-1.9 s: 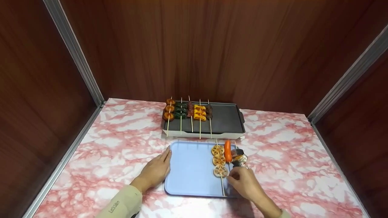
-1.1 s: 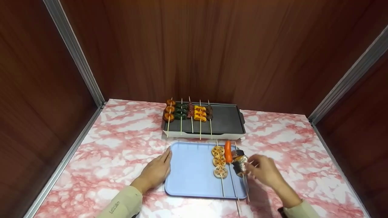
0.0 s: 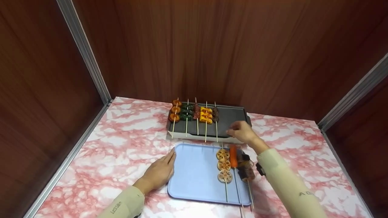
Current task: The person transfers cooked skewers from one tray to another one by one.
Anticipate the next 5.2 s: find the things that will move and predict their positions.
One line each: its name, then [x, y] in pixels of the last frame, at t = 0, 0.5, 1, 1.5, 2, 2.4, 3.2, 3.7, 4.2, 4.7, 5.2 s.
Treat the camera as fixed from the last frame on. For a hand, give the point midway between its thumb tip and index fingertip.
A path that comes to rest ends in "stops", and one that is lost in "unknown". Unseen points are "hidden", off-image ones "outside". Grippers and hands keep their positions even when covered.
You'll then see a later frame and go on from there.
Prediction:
dark brown meat skewer: [216, 116] [216, 116] [219, 116] [227, 114] [241, 119] [247, 125] [243, 149] [229, 162] [219, 163] [215, 162] [215, 162]
right hand: [231, 128] [220, 129] [226, 129] [235, 133] [247, 139] [253, 147] [247, 176] [234, 187] [226, 185] [220, 184] [220, 183]

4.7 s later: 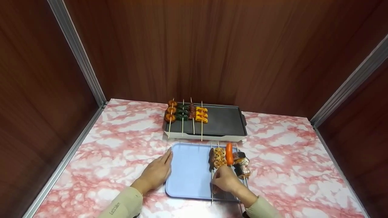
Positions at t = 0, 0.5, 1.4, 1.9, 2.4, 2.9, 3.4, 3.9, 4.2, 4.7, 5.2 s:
yellow slices skewer: [202, 116] [202, 116] [202, 116] [202, 116] [202, 116] [202, 116] [202, 116] [202, 115] [202, 115] [205, 111] [205, 131]
left hand: [175, 157] [175, 157] [175, 157] [175, 157] [174, 157] [178, 152] [204, 133] [207, 124] [207, 123] [208, 123] [206, 146]
right hand: [217, 181] [217, 180] [237, 169] [252, 175] [251, 183] stops

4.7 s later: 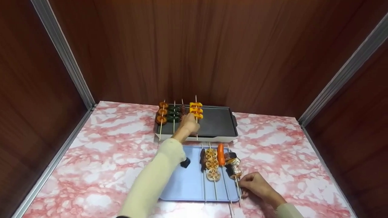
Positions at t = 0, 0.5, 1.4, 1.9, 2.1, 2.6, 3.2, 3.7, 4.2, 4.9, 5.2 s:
yellow slices skewer: [196, 112] [196, 132] [195, 160] [195, 163] stops
left hand: [200, 125] [198, 147] [198, 179] [199, 181] [200, 180] [199, 182] [194, 151] [189, 121] [188, 125] stops

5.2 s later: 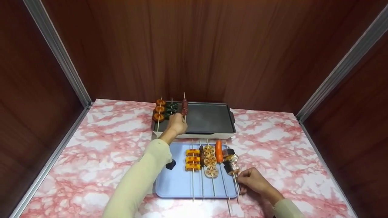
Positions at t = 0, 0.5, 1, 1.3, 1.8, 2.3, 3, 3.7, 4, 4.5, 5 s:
red meat skewer: [185, 108] [185, 122] [185, 145] [184, 153] [184, 160] stops
left hand: [186, 123] [188, 140] [187, 165] [186, 174] [186, 181] [187, 182] [184, 173] [178, 124] [174, 120] [174, 123] [178, 123]

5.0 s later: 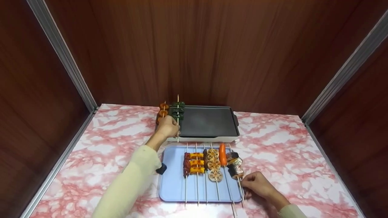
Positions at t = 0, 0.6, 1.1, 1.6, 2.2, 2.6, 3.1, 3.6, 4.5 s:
green pepper skewer: [178, 112] [177, 128] [177, 154] [177, 163] stops
left hand: [181, 126] [178, 149] [181, 176] [180, 182] [179, 183] [178, 177] [162, 127] [162, 128] [165, 131]

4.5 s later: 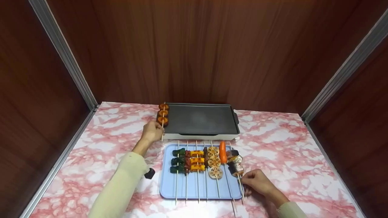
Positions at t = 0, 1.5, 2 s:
orange-brown mushroom skewer: [163, 114] [163, 154] [165, 160]
left hand: [166, 128] [163, 182] [164, 185]

